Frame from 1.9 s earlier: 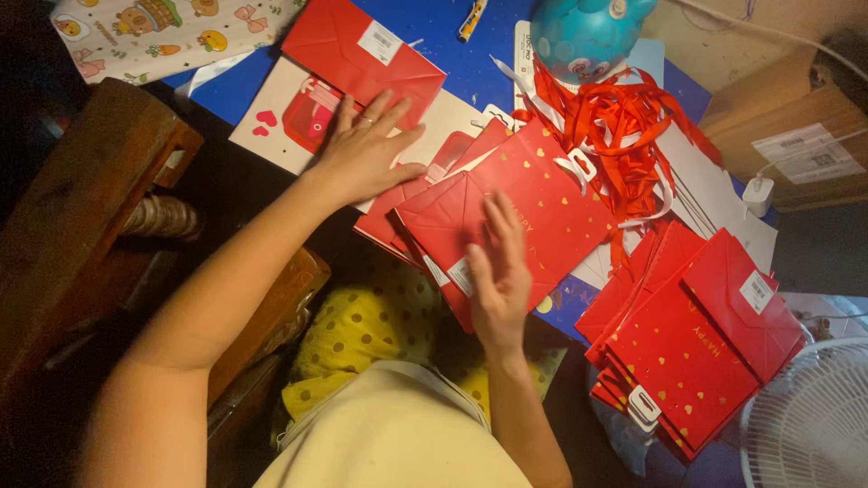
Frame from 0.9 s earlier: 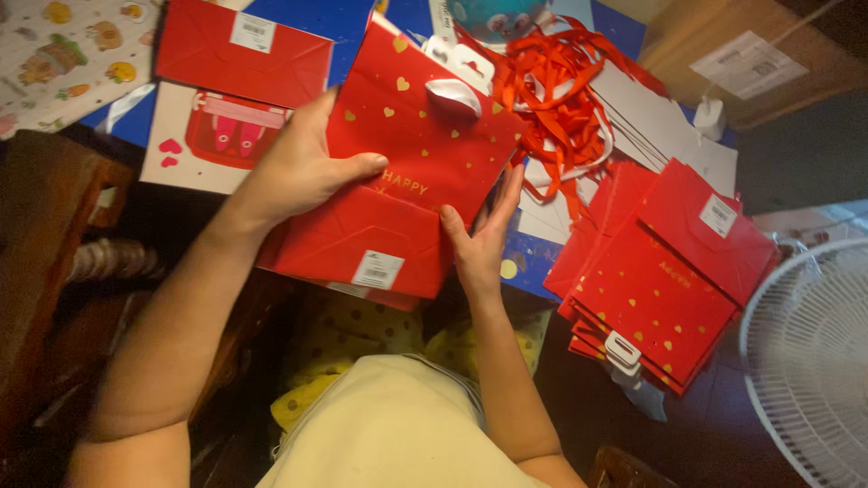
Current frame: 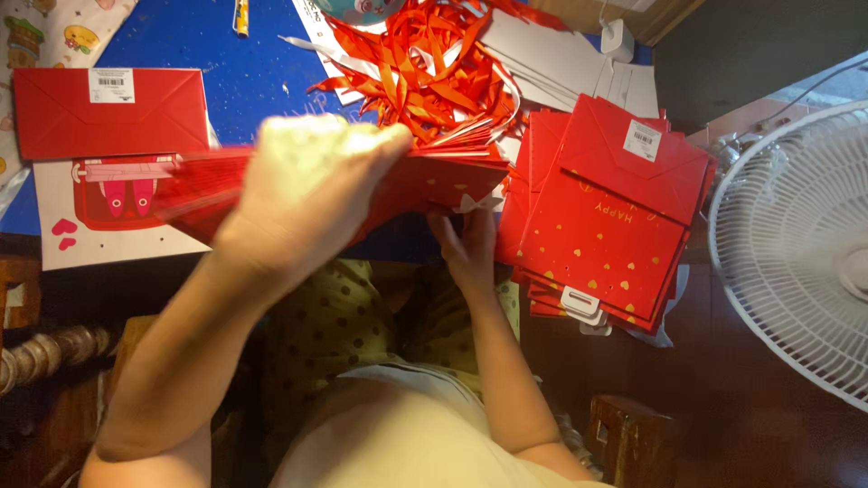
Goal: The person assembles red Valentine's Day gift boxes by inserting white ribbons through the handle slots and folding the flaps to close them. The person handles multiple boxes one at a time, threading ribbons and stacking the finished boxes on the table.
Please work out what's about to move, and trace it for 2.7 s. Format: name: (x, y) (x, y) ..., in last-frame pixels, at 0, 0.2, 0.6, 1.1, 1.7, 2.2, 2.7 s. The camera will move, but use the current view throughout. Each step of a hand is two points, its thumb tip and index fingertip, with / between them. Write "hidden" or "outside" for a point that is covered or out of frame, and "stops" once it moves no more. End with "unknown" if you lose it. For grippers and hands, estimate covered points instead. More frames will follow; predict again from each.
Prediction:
red Valentine's gift bag with gold hearts: (380, 197) (372, 185) (379, 161) (356, 164) (354, 158) (342, 154) (333, 151)
stack of flat red and cream gift bags: (339, 183) (332, 160) (342, 164) (311, 166) stops
white ribbon handle: (472, 203) (474, 192) (459, 171) (437, 168) stops
left hand: (370, 157)/(379, 157) (352, 120)/(374, 104) (433, 158)/(428, 137) (456, 186)/(427, 171) (352, 211)/(294, 155) (346, 199)/(302, 160) (346, 193)/(304, 160)
right hand: (425, 205)/(458, 170) (441, 210)/(473, 170) (434, 212)/(459, 171) (458, 203)/(482, 169) (466, 196)/(477, 166) (350, 166)/(345, 140) (360, 164)/(349, 146)

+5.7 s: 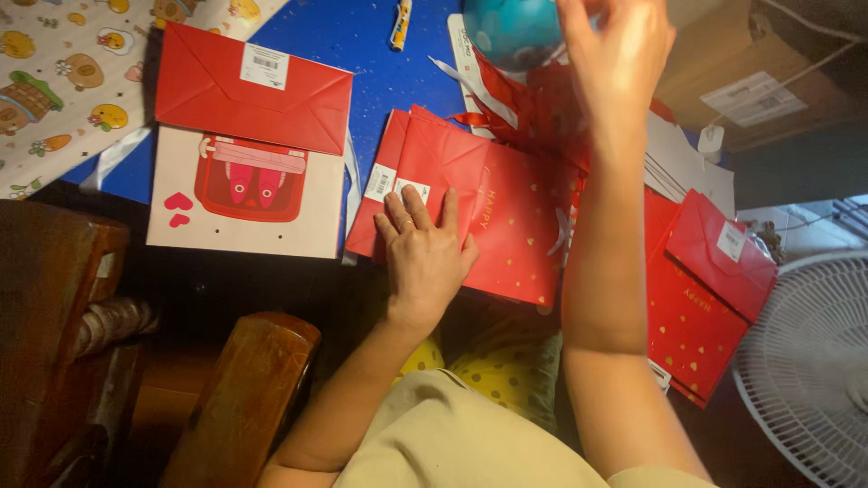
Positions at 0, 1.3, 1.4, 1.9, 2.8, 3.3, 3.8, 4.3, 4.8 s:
red Valentine's gift bag with gold hearts: (481, 206) (484, 228) (483, 229) (494, 236) (485, 229) stops
white ribbon handle: (560, 230) (534, 251) (531, 246) (547, 252) (518, 263) (516, 264) (512, 263) (510, 261) (520, 262)
left hand: (467, 234)/(446, 187) (529, 251)/(523, 253) (522, 239)/(519, 244) (538, 295)/(554, 277) (526, 284)/(524, 268) (519, 282)/(517, 273) (516, 282)/(514, 273) (504, 278)/(500, 279) (520, 287)/(525, 270)
right hand: (574, 31)/(584, 37) (539, 285)/(554, 262) (537, 285)/(552, 263) (556, 289)/(558, 265) (525, 290)/(541, 273) (523, 289)/(535, 279) (531, 288)/(538, 283) (528, 282)/(536, 280) (529, 281)/(538, 282)

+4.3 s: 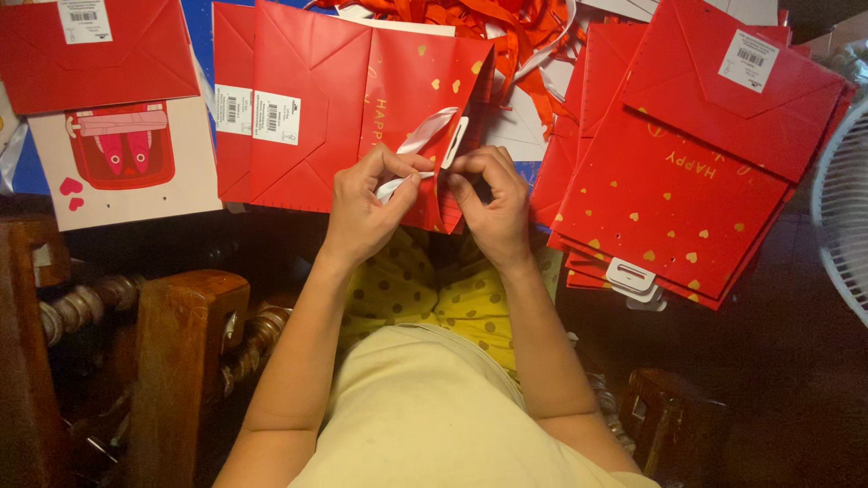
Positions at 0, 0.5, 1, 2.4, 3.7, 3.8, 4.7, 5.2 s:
white ribbon handle: (412, 153) (418, 152) (405, 152) (446, 165) (412, 145) stops
left hand: (414, 176)/(411, 179) (433, 183)/(432, 161) (411, 154)/(399, 128) (461, 183)/(439, 107) (430, 145)/(431, 135) (435, 149)/(433, 136) (429, 132)/(424, 130) (445, 137)/(444, 117)
right hand: (448, 175)/(458, 170) (450, 174)/(462, 173) (473, 168)/(466, 164) (452, 192)/(457, 145) (435, 158)/(452, 127) (439, 156)/(455, 132) (454, 141)/(460, 135) (455, 145)/(464, 136)

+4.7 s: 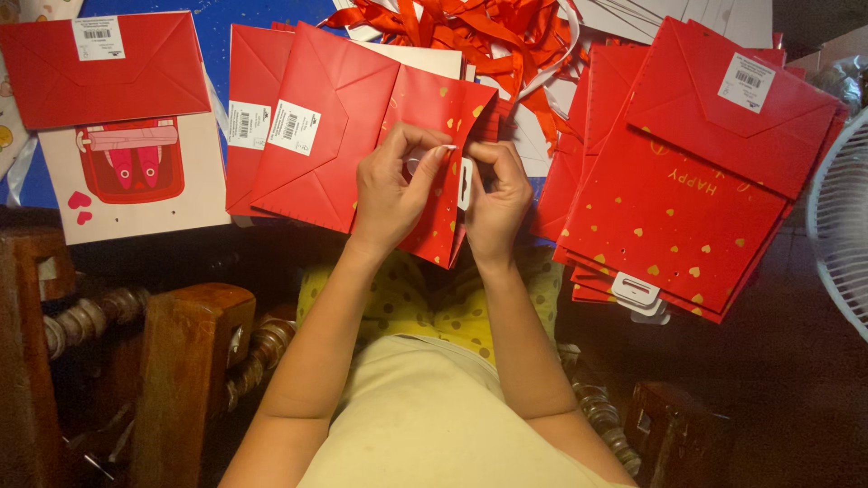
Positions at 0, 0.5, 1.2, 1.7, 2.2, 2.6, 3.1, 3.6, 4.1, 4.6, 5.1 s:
red Valentine's gift bag with gold hearts: (376, 144) (377, 144) (378, 143) (391, 152) (390, 149) (384, 152) (391, 157) (422, 120) (414, 116) (409, 121) (401, 145)
white ribbon handle: (423, 159) (428, 160) (426, 146) (398, 126) (354, 93) (290, 46) stops
white ribbon handle: hidden hidden hidden hidden hidden hidden hidden (451, 173) (472, 196) (460, 195) (354, 204)
left hand: (440, 148)/(434, 146) (455, 153)/(454, 133) (438, 137)/(436, 133) outside (494, 71)/(502, 6) (407, 62)/outside (426, 186)/(391, 88) (345, 188)/(319, 148) (452, 223)/(435, 209) (425, 223)/(429, 224) (456, 212)/(461, 182)
right hand: (463, 157)/(469, 150) (464, 160)/(473, 151) (522, 165)/(489, 143) (520, 167)/(491, 144) (519, 173)/(490, 145) (516, 165)/(490, 142) (488, 179)/(488, 189) (446, 229)/(427, 217) (499, 194)/(485, 210) (488, 185)/(488, 202) (473, 221)/(469, 215)

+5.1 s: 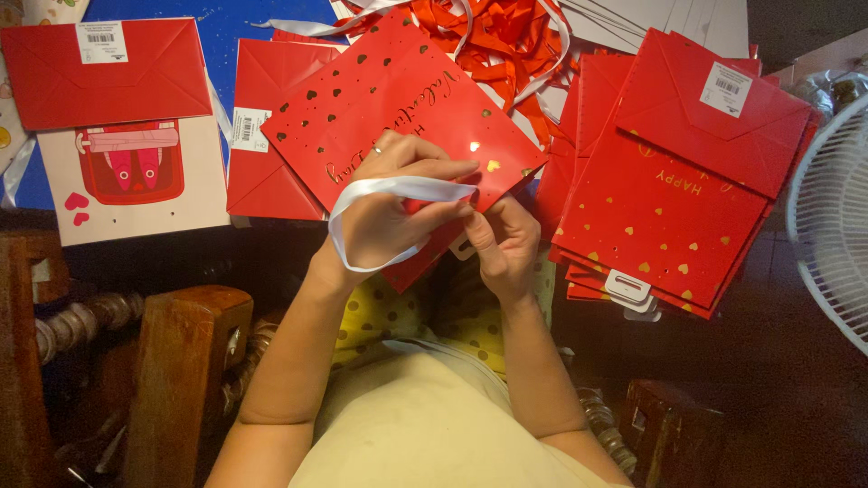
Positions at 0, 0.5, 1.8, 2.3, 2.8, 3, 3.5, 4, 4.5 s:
white ribbon handle: (359, 197) (348, 173) (355, 180) (358, 183) (359, 182) (359, 175) (348, 179) (338, 185) (340, 187)
left hand: (458, 205)/(463, 175) (441, 173)/(443, 165) (443, 173)/(447, 166) (444, 178)/(449, 169) (441, 174)/(439, 170) (433, 163)/(434, 166) (416, 224)/(419, 205) (428, 198)/(427, 200) (435, 208)/(426, 208)
right hand: (473, 217)/(469, 212) (471, 192)/(474, 170) (468, 188)/(472, 187) (470, 188)/(471, 188) (464, 187)/(469, 188) (466, 188)/(474, 189) (479, 190)/(484, 170) (452, 229)/(458, 220) (443, 233)/(453, 220)

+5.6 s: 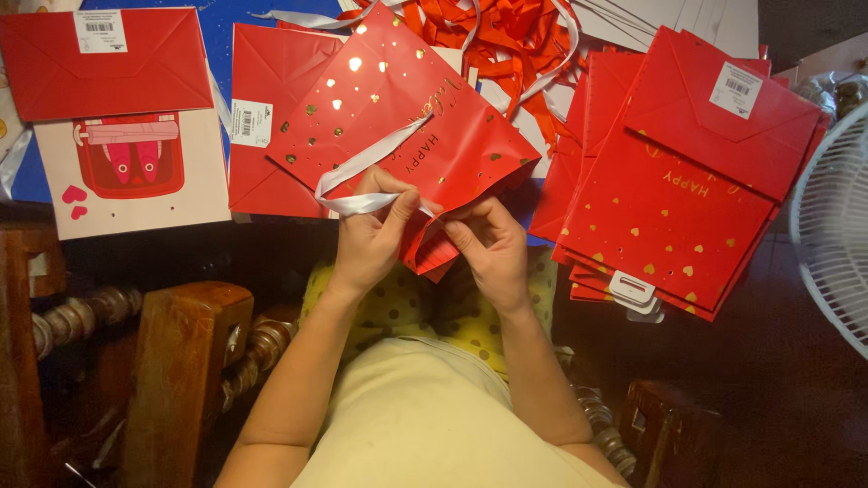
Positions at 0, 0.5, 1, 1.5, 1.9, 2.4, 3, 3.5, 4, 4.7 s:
red Valentine's gift bag with gold hearts: (401, 133) (405, 144) (413, 153) (401, 133) (376, 124) (504, 52) (422, 115) (367, 54) (374, 66) (348, 49)
white ribbon handle: (339, 183) (347, 198) (277, 35) (353, 2) (353, 2) (353, 2) (353, 2) hidden hidden hidden
left hand: (413, 195)/(408, 199) (412, 182)/(406, 186) (527, 19)/(488, 8) (490, 235)/(466, 167) (404, 195)/(410, 184) (412, 188)/(399, 164) (431, 205)/(438, 187) (353, 131)/(363, 108) (369, 142)/(389, 120) (389, 178)/(384, 166)
right hand: (450, 224)/(453, 217) (459, 223)/(461, 198) (459, 232)/(457, 207) (488, 215)/(480, 178) (396, 287)/(409, 234) (546, 183)/(523, 184) (440, 181)/(437, 161) (391, 119)/(385, 95) (367, 79)/(362, 54) (645, 301)/(647, 278)

